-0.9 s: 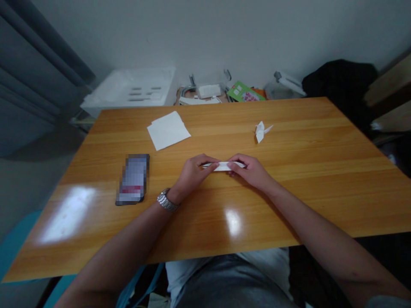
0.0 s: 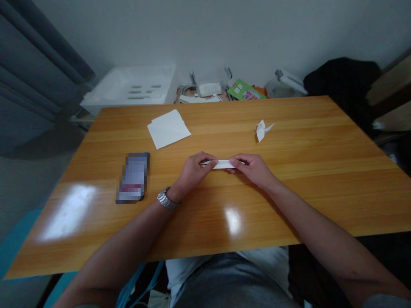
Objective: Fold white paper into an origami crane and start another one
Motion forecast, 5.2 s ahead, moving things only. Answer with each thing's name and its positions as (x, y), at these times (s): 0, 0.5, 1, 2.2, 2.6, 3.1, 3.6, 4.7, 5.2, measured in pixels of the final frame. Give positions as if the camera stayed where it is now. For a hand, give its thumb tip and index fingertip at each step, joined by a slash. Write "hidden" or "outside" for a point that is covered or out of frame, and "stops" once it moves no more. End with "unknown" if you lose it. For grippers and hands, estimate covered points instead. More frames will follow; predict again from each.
left hand: (216, 161)/(217, 162) (220, 164)/(220, 165) (221, 165)/(219, 166) (211, 151)/(214, 164) (221, 160)/(220, 160) (216, 157)/(213, 161) (219, 161)/(216, 166) (216, 162)/(216, 164) (222, 173)/(220, 176)
right hand: (229, 161)/(228, 167) (226, 165)/(225, 170) (224, 168)/(223, 172) (227, 164)/(226, 170) stops

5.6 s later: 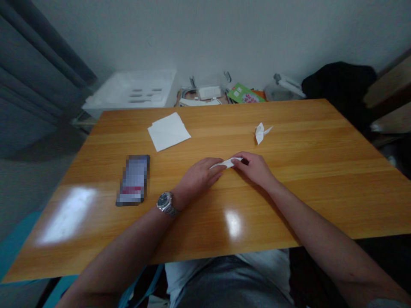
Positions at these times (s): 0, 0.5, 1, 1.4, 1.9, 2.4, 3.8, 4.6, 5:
partly folded white origami paper: (227, 163) (228, 162) (223, 159) (226, 157) (222, 160) (221, 161) (219, 156) (218, 159) (220, 162)
left hand: (221, 174)/(226, 167) (224, 180)/(227, 165) (223, 176)/(224, 161) (223, 178)/(224, 162) (223, 180)/(224, 162) (221, 182)/(221, 164) (215, 173)/(220, 160) (218, 168)/(217, 156) (218, 171)/(218, 156)
right hand: (232, 160)/(231, 161) (233, 156)/(231, 153) (227, 172)/(221, 157) (232, 164)/(230, 149) (224, 171)/(219, 152) (222, 173)/(218, 154) (225, 168)/(222, 155) (225, 179)/(219, 167) (229, 172)/(220, 163)

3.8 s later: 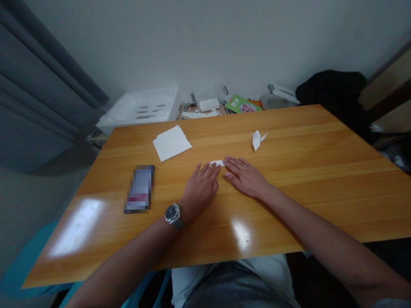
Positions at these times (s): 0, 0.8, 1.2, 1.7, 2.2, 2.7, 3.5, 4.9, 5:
partly folded white origami paper: (220, 163) (219, 167) (221, 169) (222, 174) stops
left hand: (216, 180)/(220, 167) (219, 175)/(218, 163) (219, 178)/(219, 164) (222, 183)/(221, 169) (215, 178)/(221, 170) (216, 179)/(222, 170) (220, 178)/(223, 172) (222, 181)/(223, 176) (222, 181)/(223, 177)
right hand: (226, 175)/(223, 162) (226, 185)/(220, 174) (229, 178)/(220, 170) (229, 180)/(221, 170) (230, 178)/(222, 174) (227, 178)/(222, 178) (228, 175)/(222, 174) (227, 179)/(222, 178) (227, 179)/(223, 179)

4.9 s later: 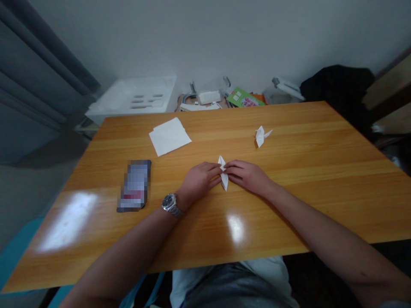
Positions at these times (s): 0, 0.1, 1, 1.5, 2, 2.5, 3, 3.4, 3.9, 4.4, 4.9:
partly folded white origami paper: (223, 173) (224, 173) (224, 174) (224, 174) (224, 173) (224, 173) (225, 173) (224, 174) (223, 172) (219, 169) (217, 165)
left hand: (222, 178)/(224, 173) (222, 178)/(223, 174) (223, 173)/(222, 172) (222, 171)/(221, 172) (221, 171)/(221, 168) (221, 170)/(219, 172) (222, 170)/(219, 173) (221, 170)/(219, 169) (222, 169)/(219, 165) (219, 167)/(218, 164) (216, 169)/(218, 162)
right hand: (228, 176)/(222, 176) (228, 177)/(223, 177) (226, 171)/(226, 173) (226, 169)/(227, 173) (226, 167)/(228, 172) (225, 167)/(228, 173) (226, 168)/(228, 171) (225, 167)/(228, 171) (225, 168)/(226, 164) (224, 169)/(222, 165) (226, 172)/(221, 168)

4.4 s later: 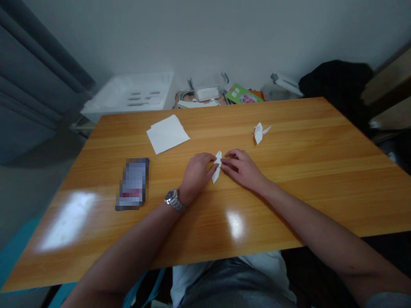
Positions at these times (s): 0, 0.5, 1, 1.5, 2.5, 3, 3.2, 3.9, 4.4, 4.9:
left hand: (218, 164)/(217, 162) (215, 167)/(216, 160) (214, 165)/(216, 160) (215, 167)/(218, 160) (215, 175)/(219, 165) (215, 175)/(219, 165) (216, 175)/(220, 165) (214, 170)/(218, 162) (216, 175)/(219, 164) (214, 173)/(220, 164)

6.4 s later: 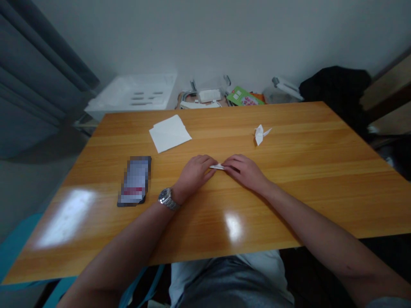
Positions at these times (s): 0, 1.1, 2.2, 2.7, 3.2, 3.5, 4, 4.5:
left hand: (217, 170)/(217, 167) (217, 168)/(216, 167) (217, 162)/(214, 158) (220, 174)/(226, 169) (220, 174)/(221, 165) stops
right hand: (225, 168)/(221, 168) (223, 173)/(222, 168) (228, 163)/(227, 161) (229, 166)/(226, 165) (229, 166)/(223, 161) (227, 170)/(219, 166) (227, 171)/(221, 169) (227, 170)/(222, 168)

